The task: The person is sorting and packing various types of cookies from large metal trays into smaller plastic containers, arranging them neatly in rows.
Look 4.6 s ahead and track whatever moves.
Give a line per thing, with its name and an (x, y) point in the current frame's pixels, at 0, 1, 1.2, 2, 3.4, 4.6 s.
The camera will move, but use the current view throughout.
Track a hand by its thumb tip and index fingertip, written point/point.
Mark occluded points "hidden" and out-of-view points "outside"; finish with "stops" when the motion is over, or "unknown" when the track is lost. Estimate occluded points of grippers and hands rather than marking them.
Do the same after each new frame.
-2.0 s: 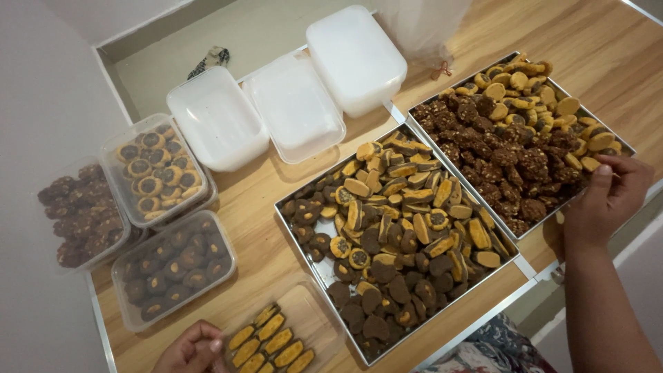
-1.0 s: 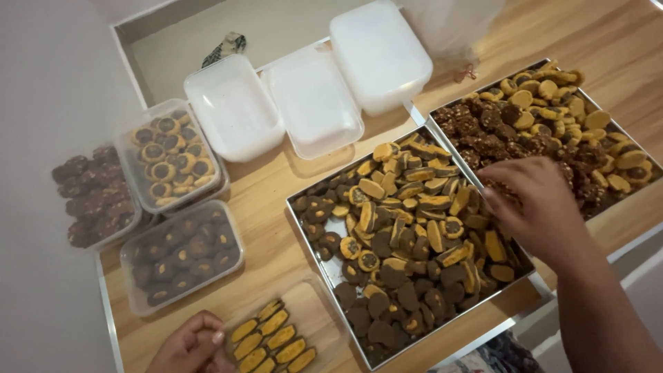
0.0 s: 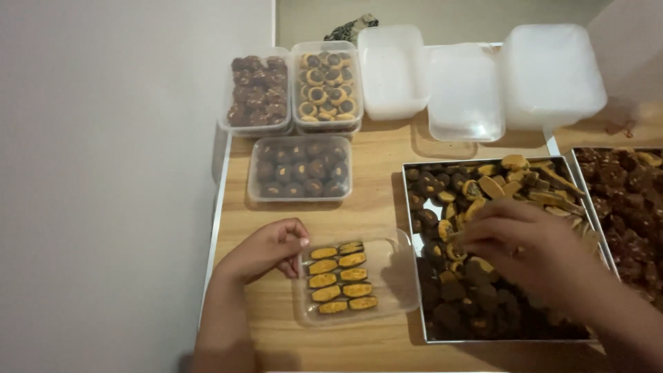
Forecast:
oblong yellow cookie with chocolate edges: (459, 246) (372, 245) (372, 242) (374, 240) stops
right hand: (474, 248)/(458, 245) (385, 249)/(381, 245) (386, 248)/(382, 244) (391, 240)/(389, 241) (507, 232)/(465, 197) (482, 214)/(468, 188)

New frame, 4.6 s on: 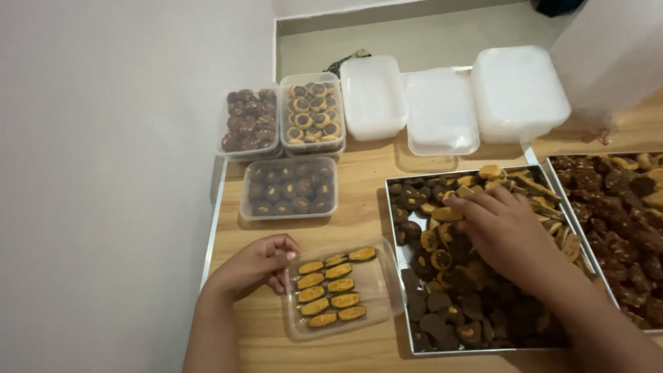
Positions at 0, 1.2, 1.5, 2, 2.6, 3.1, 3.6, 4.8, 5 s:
oblong yellow cookie with chocolate edges: (448, 214) (368, 265) stops
right hand: (463, 226)/(447, 201) (383, 269)/(369, 259) (381, 270)/(369, 260) (376, 268)/(379, 266) (407, 233)/(404, 218) (445, 242)/(438, 221) (497, 214)/(469, 198) (480, 276)/(478, 234) (485, 278)/(479, 229)

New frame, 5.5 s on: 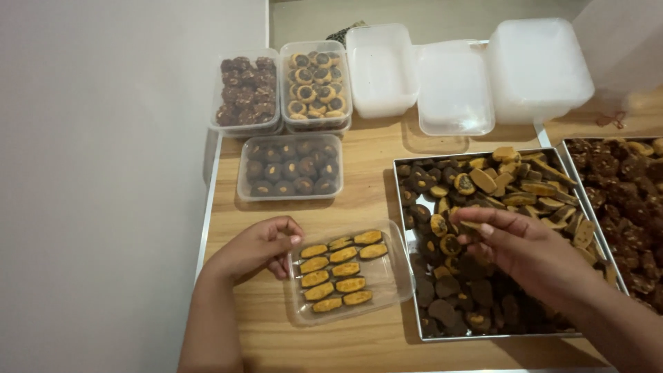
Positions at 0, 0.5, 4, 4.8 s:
left hand: (303, 240)/(300, 243) (302, 240)/(300, 244) (402, 242)/(402, 221) (516, 246)/(494, 238)
right hand: (481, 232)/(460, 213) (457, 236)/(444, 233) (578, 219)/(546, 206) (555, 225)/(530, 201)

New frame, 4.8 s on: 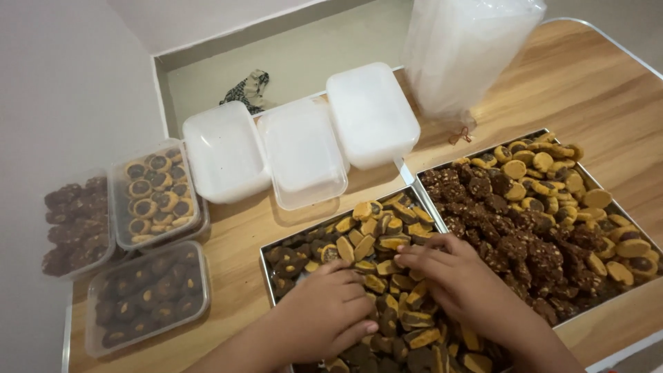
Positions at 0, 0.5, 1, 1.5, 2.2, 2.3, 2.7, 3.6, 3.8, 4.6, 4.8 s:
left hand: (379, 326)/(364, 316) (379, 320)/(383, 276) (387, 298)/(401, 263) (374, 296)/(395, 267) (316, 333)/(321, 332) (311, 332)/(325, 325) (375, 278)/(367, 255) (366, 276)/(357, 276) (391, 269)/(379, 240) (300, 270)/(303, 264) (282, 250)/(285, 245)
right hand: (423, 277)/(395, 258) (436, 277)/(408, 266) (416, 274)/(399, 241) (441, 278)/(409, 266) (432, 273)/(406, 264) (430, 269)/(407, 263) (429, 260)/(413, 254) (425, 253)/(411, 247) (425, 254)/(411, 248) (421, 258)/(410, 248) (421, 258)/(411, 246)

